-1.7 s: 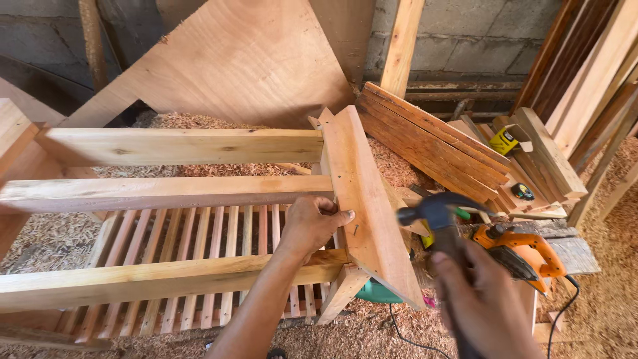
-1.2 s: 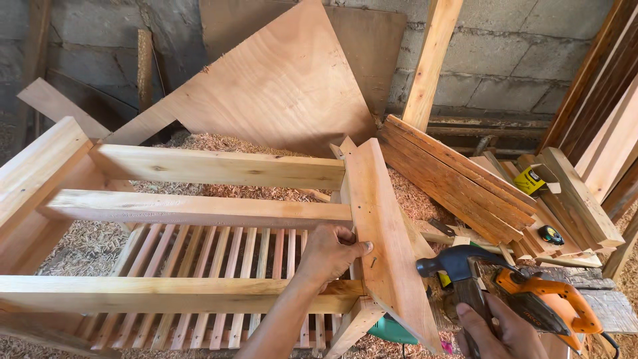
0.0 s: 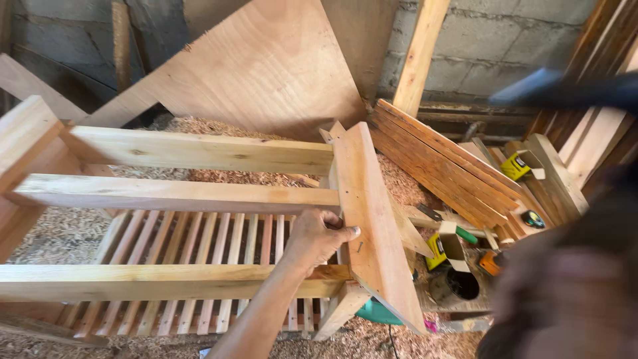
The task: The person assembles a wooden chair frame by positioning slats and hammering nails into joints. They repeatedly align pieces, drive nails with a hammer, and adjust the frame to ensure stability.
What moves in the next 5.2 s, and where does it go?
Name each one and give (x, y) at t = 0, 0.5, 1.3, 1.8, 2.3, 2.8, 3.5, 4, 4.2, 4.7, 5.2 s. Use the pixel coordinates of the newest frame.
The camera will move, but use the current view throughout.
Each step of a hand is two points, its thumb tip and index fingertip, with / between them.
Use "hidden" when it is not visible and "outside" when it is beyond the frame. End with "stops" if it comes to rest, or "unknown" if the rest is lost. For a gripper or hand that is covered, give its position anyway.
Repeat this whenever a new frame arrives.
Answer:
claw hammer: (598, 199) (517, 267) (455, 318) (405, 321) (430, 250) (412, 204) (410, 198) (406, 196) (407, 194) (391, 195) (424, 169)
left hand: (357, 235)/(344, 231) (349, 227)/(341, 230) (353, 316)/(324, 276) (360, 316)/(311, 286) (330, 136)/(314, 146) (368, 128)/(373, 131) (364, 129)/(367, 141) stops
right hand: (530, 265)/(557, 220) (508, 253)/(551, 210) (459, 325)/(447, 320) (408, 319)/(393, 318) (437, 242)/(416, 250) (418, 195)/(401, 203) (415, 187)/(399, 198) (417, 189)/(401, 196) (409, 187)/(398, 197) (391, 186)/(382, 197) (389, 199)/(400, 179)

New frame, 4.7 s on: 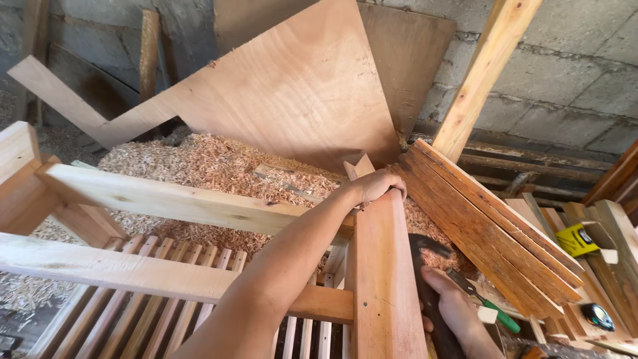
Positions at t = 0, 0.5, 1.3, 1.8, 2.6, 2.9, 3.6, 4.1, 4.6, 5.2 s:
claw hammer: (427, 279) (483, 279) (415, 297) (431, 187) (417, 184) (423, 205) (413, 236) (411, 237) (435, 242) (420, 248)
small nail: hidden hidden hidden hidden (386, 217) (368, 216) (369, 221) (369, 222) stops
left hand: (399, 188)/(399, 200) (401, 187)/(402, 200) (403, 179)/(403, 197) (407, 152)/(436, 160) (382, 213)/(381, 211) (369, 213)/(370, 211) (367, 218)/(367, 216) (365, 222)/(365, 217) (369, 188)/(370, 185) (402, 191)/(405, 194)
right hand: (427, 267)/(414, 277) (429, 312)/(446, 281) (411, 324)/(423, 303) (404, 202)/(413, 180) (392, 200)/(406, 189) (394, 215)/(411, 216) (402, 234)/(413, 201) (402, 238)/(410, 217) (423, 242)/(427, 220) (413, 241)/(413, 226)

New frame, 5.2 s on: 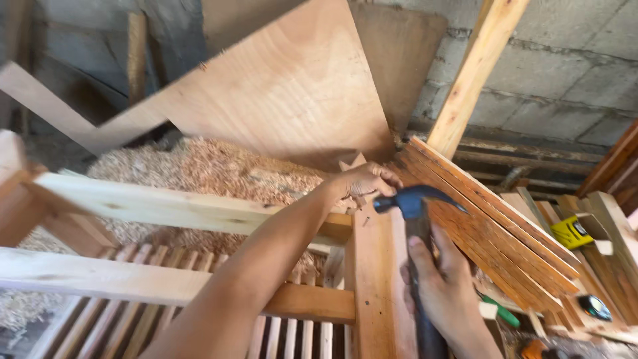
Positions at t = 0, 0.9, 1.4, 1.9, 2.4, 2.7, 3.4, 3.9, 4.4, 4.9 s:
claw hammer: (419, 244) (476, 276) (459, 271) (412, 235) (416, 217) (400, 238) (454, 334) (443, 328) (396, 325) (193, 337)
left hand: (397, 188)/(401, 190) (408, 185)/(398, 192) (409, 185)/(407, 190) (409, 182)/(408, 189) (412, 191)/(406, 200) (413, 182)/(409, 188) (431, 178)/(423, 190) (431, 168)/(427, 179) outside/(324, 335) outside
right hand: (411, 238)/(411, 222) (471, 266)/(461, 260) (454, 264)/(451, 264) (409, 246)/(421, 217) (415, 231)/(431, 208) (409, 257)/(408, 212) (446, 350)/(466, 301) (432, 350)/(455, 320) (340, 325)/(365, 303) outside/(176, 335)

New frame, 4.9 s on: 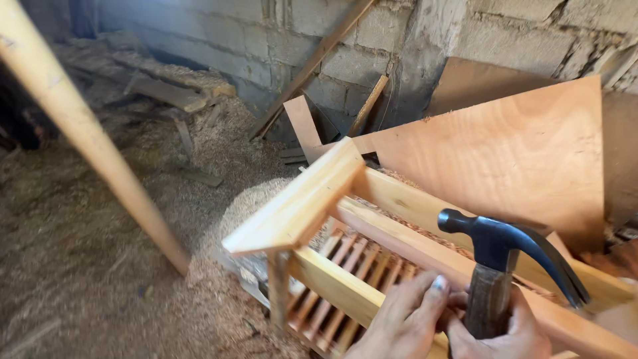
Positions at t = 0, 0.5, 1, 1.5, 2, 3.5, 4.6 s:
claw hammer: (490, 289) (401, 257) (364, 254) (341, 243) (331, 234) (317, 189) (293, 160)
left hand: (446, 283)/(460, 286) (332, 266)/(339, 254) (295, 233)/(297, 230) (296, 235)/(296, 232) (296, 236)/(297, 233) (270, 237)/(280, 243) (268, 242)/(274, 247)
right hand: (449, 300)/(470, 284) (363, 269)/(384, 261) (352, 252)/(355, 260) (330, 253)/(346, 222) (314, 237)/(340, 203) (313, 198)/(320, 197) (280, 160)/(279, 150)

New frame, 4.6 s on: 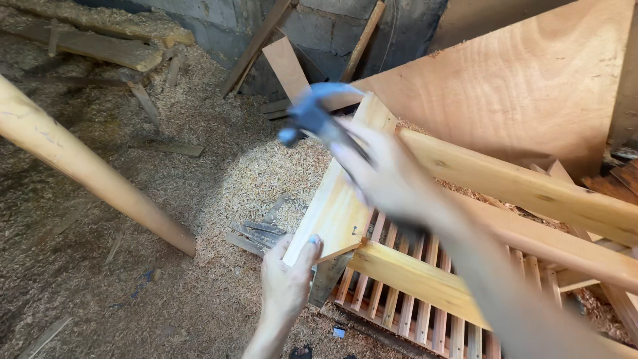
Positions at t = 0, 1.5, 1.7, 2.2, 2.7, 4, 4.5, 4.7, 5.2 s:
claw hammer: (344, 145) (412, 257) (464, 212) (505, 193) (444, 234) (497, 143) (462, 80) (447, 86) (442, 99)
small nail: hidden hidden hidden hidden hidden (478, 134) (440, 60) (405, 74) (388, 112)
left hand: (315, 241)/(317, 241) (308, 240)/(313, 235) (309, 241)/(312, 233) (309, 241)/(313, 235) (314, 241)/(319, 238) (459, 144)/(458, 147) (416, 79)/(416, 79) (397, 83)/(397, 81) (379, 118)/(376, 116)
right hand: (331, 149)/(320, 132) (403, 264)/(410, 244) (452, 219)/(463, 190) (484, 212)/(479, 203) (429, 247)/(457, 201) (466, 146)/(490, 131) (433, 73)/(460, 64) (421, 81)/(442, 73) (433, 86)/(431, 89)

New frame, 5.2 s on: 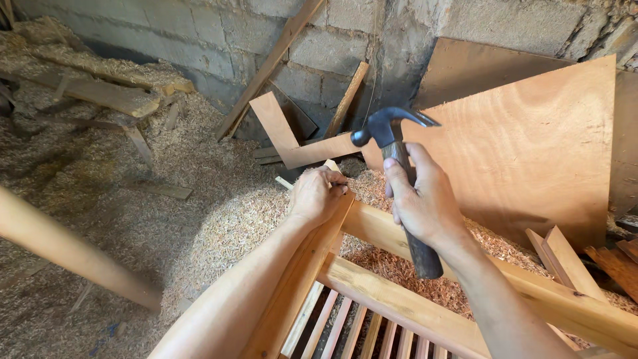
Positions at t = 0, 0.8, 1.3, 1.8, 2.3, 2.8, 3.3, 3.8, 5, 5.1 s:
claw hammer: (401, 179) (384, 189) (358, 142) (280, 125) (289, 148) (287, 125) (295, 132) (374, 168) (411, 214) (404, 248)
left hand: (345, 186)/(343, 183) (338, 183)/(338, 181) (351, 220)/(299, 197) (339, 224)/(304, 201) (338, 228)/(305, 202) (333, 222)/(304, 202) (335, 219)/(302, 196) (345, 216)/(303, 198) (324, 223)/(319, 230) (314, 230)/(320, 234)
right hand: (389, 165)/(390, 166) (371, 179)/(371, 160) (350, 147)/(351, 141) (302, 138)/(305, 141) (302, 145)/(303, 145) (303, 133)/(304, 133) (313, 145)/(321, 147) (364, 162)/(362, 138) (395, 200)/(394, 189) (386, 238)/(388, 217)

